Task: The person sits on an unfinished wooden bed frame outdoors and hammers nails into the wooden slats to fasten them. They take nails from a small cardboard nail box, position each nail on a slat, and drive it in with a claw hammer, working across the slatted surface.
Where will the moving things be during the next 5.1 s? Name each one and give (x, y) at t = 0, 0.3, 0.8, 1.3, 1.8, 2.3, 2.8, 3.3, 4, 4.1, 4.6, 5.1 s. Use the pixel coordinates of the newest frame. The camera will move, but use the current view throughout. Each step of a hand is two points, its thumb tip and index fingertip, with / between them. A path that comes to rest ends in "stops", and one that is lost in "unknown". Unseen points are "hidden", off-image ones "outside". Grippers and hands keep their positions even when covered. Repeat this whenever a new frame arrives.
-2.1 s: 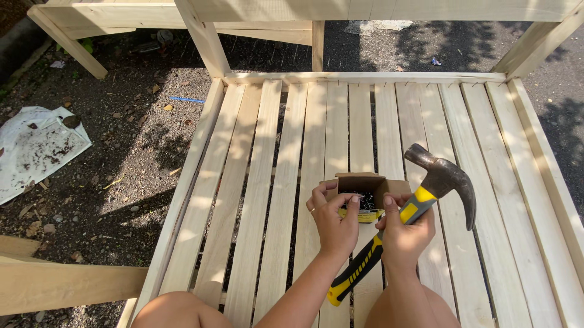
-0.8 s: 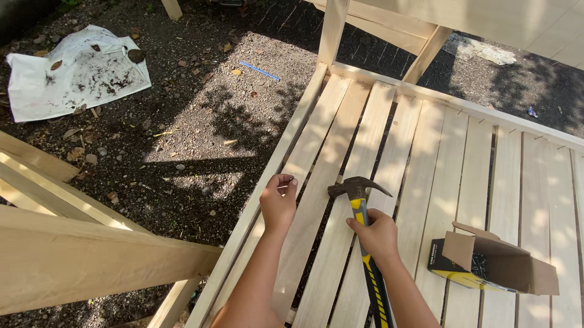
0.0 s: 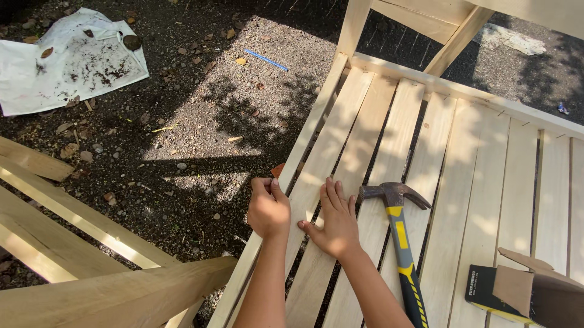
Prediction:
claw hammer with yellow and black handle: (402, 248) (402, 248) (402, 248) (391, 253) (365, 246) (366, 247) (367, 250) (374, 251) (352, 223) (354, 222) (357, 219) (350, 221)
small metal nail: (271, 183) (270, 185) (280, 171) (305, 173) (306, 168) (306, 172) (308, 175) (313, 176) (315, 175) (314, 175) hidden hidden
left hand: (272, 180)/(268, 184) (273, 181)/(269, 186) (288, 167)/(284, 169) (303, 175)/(300, 176) (311, 170)/(308, 168) (310, 173)/(306, 172) (311, 177)/(308, 176) (313, 179)/(311, 177) (315, 179)/(313, 176) (316, 179)/(314, 176) (306, 178)/(302, 137) (306, 179)/(299, 138)
right hand: (301, 223)/(326, 185) (299, 225)/(325, 184) (313, 229)/(326, 196) (378, 244)/(398, 247) (356, 236)/(373, 247) (355, 239)/(372, 251) (356, 240)/(373, 251) (361, 248)/(376, 244) (337, 208)/(349, 209) (338, 207)/(351, 208) (340, 208)/(352, 206) (334, 206)/(345, 210)

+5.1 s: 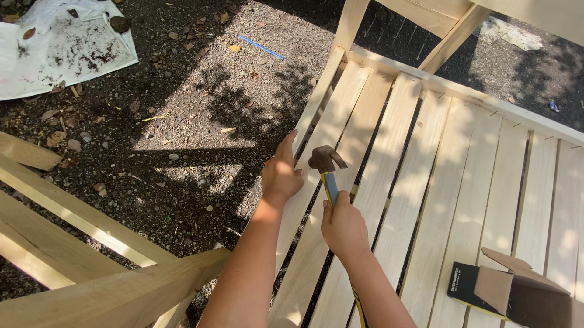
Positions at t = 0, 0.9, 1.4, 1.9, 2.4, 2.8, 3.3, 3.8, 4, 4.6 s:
claw hammer with yellow and black handle: (340, 219) outside outside outside (535, 323) (376, 261) (367, 257) stops
small cardboard nail box: (511, 292) (504, 293) (502, 296) (498, 290) (508, 294) (522, 297) stops
small metal nail: hidden hidden hidden (518, 291) (421, 257) (321, 206) (330, 177) (330, 180) stops
left hand: (298, 175)/(292, 134) (496, 292)/(493, 288) (485, 286)/(481, 286) (519, 288)/(514, 286) (422, 257)/(435, 256) (320, 204)/(322, 199) (327, 176)/(325, 175) (328, 178)/(329, 179) (329, 179)/(330, 179) (333, 181)/(334, 181)
right hand: (325, 203)/(337, 207) (556, 316)/(560, 309) (537, 306)/(543, 301) (536, 304)/(549, 299) (512, 295)/(535, 294) (363, 244)/(367, 242) (353, 240)/(358, 243) (352, 243)/(357, 244) stops

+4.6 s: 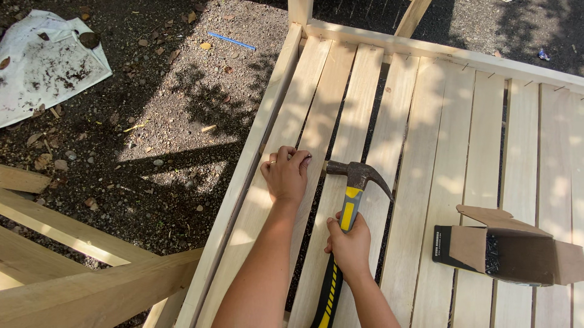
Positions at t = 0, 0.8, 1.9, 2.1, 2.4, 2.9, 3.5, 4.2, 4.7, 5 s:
claw hammer with yellow and black handle: (345, 231) (344, 213) (341, 214) (353, 221) (437, 242) (519, 272) (515, 277) (515, 272) (490, 266) (386, 260)
small metal nail: hidden hidden hidden hidden hidden hidden hidden hidden (441, 199) (312, 181)
left hand: (308, 159)/(308, 158) (308, 159)/(308, 160) (293, 160)/(291, 154) (290, 163)/(288, 155) (326, 170)/(323, 161) (500, 208)/(507, 210) (470, 234)/(459, 236) (477, 244)/(469, 249) (430, 198)/(426, 190) (308, 177)/(305, 177)
right hand: (330, 219)/(336, 219) (330, 193)/(343, 191) (328, 194)/(340, 196) (337, 195)/(348, 203) (421, 219)/(420, 228) (512, 243)/(507, 247) (513, 243)/(506, 251) (511, 242)/(503, 244) (481, 242)/(476, 238) (373, 242)/(375, 247)

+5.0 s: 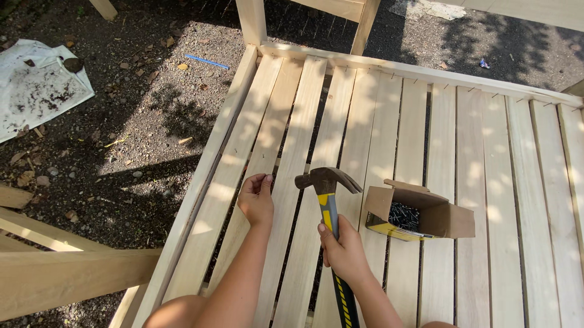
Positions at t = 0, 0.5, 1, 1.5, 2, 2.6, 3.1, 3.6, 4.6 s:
claw hammer with yellow and black handle: (332, 241) (327, 244) (326, 245) (323, 245) (325, 215) (321, 211) (325, 212) (336, 209) (327, 217)
small metal nail: (269, 178) (291, 162) (290, 163) (293, 164) (295, 167) (294, 165) stops
left hand: (268, 175)/(266, 176) (292, 163)/(290, 167) (291, 164)/(288, 167) (294, 165)/(289, 167) (297, 169)/(293, 171) (280, 174)/(275, 162) stops
right hand: (320, 225)/(324, 230) (317, 231)/(318, 237) (316, 232)/(318, 237) (312, 232)/(315, 239) (314, 201)/(322, 199) (309, 196)/(320, 195) (311, 199)/(321, 196) (324, 188)/(330, 194) (321, 192)/(319, 196)

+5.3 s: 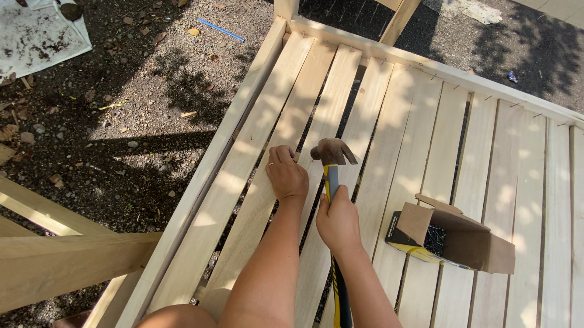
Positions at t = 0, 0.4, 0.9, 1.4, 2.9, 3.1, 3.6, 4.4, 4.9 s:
claw hammer with yellow and black handle: (336, 222) (396, 257) (462, 279) (455, 278) (372, 259) (371, 260) (370, 262) (372, 246) (377, 238)
left hand: (292, 166)/(291, 154) (285, 156)/(283, 146) (419, 227)/(421, 225) (427, 229)/(424, 229) (334, 172)/(333, 173) (334, 173)/(333, 175) (335, 175)/(333, 177) (336, 177)/(335, 178) (324, 173)/(326, 169)
right hand: (323, 194)/(333, 199) (384, 237)/(383, 239) (452, 257)/(460, 253) (448, 254)/(457, 248) (363, 243)/(370, 240) (362, 242)/(371, 240) (361, 245)/(369, 240) (362, 223)/(369, 225) (365, 218)/(375, 215)

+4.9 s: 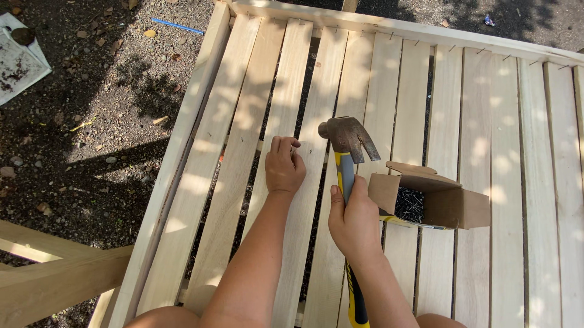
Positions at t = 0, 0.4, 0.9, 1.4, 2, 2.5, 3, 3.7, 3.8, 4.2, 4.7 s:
claw hammer with yellow and black handle: (350, 208) (345, 207) (344, 205) (340, 209) (415, 222) (430, 223) (364, 224) (391, 223) (390, 224) (370, 225) (362, 225)
small cardboard nail box: (425, 199) (425, 199) (425, 199) (425, 199) (429, 198) (359, 173) (259, 165) (239, 154) stops
left hand: (295, 152)/(296, 147) (292, 148)/(289, 143) (293, 150)/(289, 143) (293, 150)/(289, 144) (385, 192)/(383, 185) (322, 160)/(317, 170) (265, 162)/(259, 152) (238, 153)/(238, 147) (239, 151)/(238, 146) (246, 159)/(247, 155) (327, 201)/(324, 196)
right hand: (335, 190)/(346, 186) (331, 190)/(344, 186) (328, 193)/(342, 188) (328, 193)/(340, 191) (409, 197)/(409, 195) (424, 198)/(430, 191) (348, 203)/(351, 192) (379, 200)/(383, 191) (379, 200)/(384, 190) (356, 203)/(359, 194) (341, 207)/(353, 192)

